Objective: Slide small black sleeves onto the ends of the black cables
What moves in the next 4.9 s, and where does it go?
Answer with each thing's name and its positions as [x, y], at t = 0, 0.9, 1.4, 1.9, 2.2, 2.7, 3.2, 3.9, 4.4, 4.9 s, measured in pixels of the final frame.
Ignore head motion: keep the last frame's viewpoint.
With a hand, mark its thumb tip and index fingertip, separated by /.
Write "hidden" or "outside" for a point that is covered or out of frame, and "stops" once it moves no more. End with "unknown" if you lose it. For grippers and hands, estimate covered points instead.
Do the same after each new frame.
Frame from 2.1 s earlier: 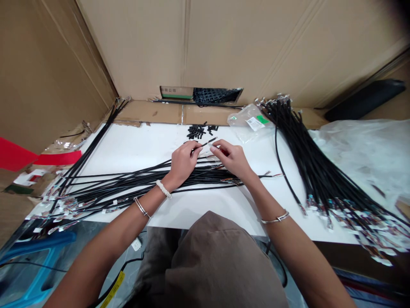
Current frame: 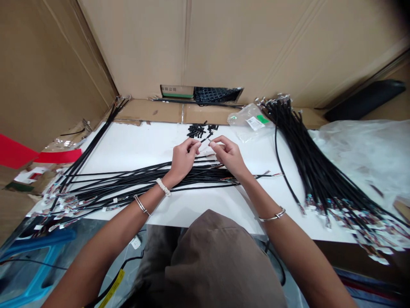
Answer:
red-handled craft knife: [220, 146] [220, 149] [221, 148] [221, 147] [222, 148] [222, 148] [224, 148] [224, 146] [223, 147] [241, 138]
right hand: [210, 143]/[212, 147] [209, 148]/[210, 149] [211, 146]/[212, 147] [211, 147]/[211, 146] [212, 147]/[212, 146] [213, 147]/[213, 147] [214, 147]/[214, 149] [213, 146]/[214, 145] [211, 146]/[212, 148] [234, 137]/[234, 137]

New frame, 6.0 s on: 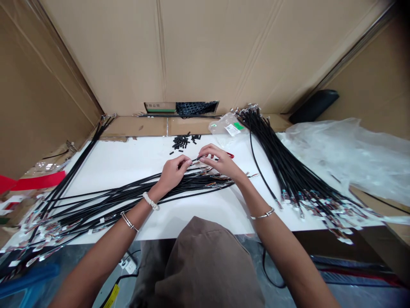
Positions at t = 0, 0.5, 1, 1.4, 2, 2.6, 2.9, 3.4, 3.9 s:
small black sleeve: [199, 157] [194, 162] [191, 162] [191, 160] hidden hidden hidden hidden hidden
left hand: [191, 161]/[191, 166] [190, 164]/[190, 166] [188, 163]/[188, 167] [193, 162]/[193, 160] [190, 160]/[190, 162] [193, 161]/[197, 156] [195, 154]/[199, 154] [196, 157]/[198, 158] [197, 159]/[199, 159]
right hand: [201, 159]/[199, 158] [197, 161]/[197, 165] [195, 163]/[195, 168] [194, 158]/[195, 163] [196, 156]/[198, 162] [197, 155]/[198, 160] [217, 147]/[216, 150] [213, 155]/[215, 155] [200, 154]/[200, 151]

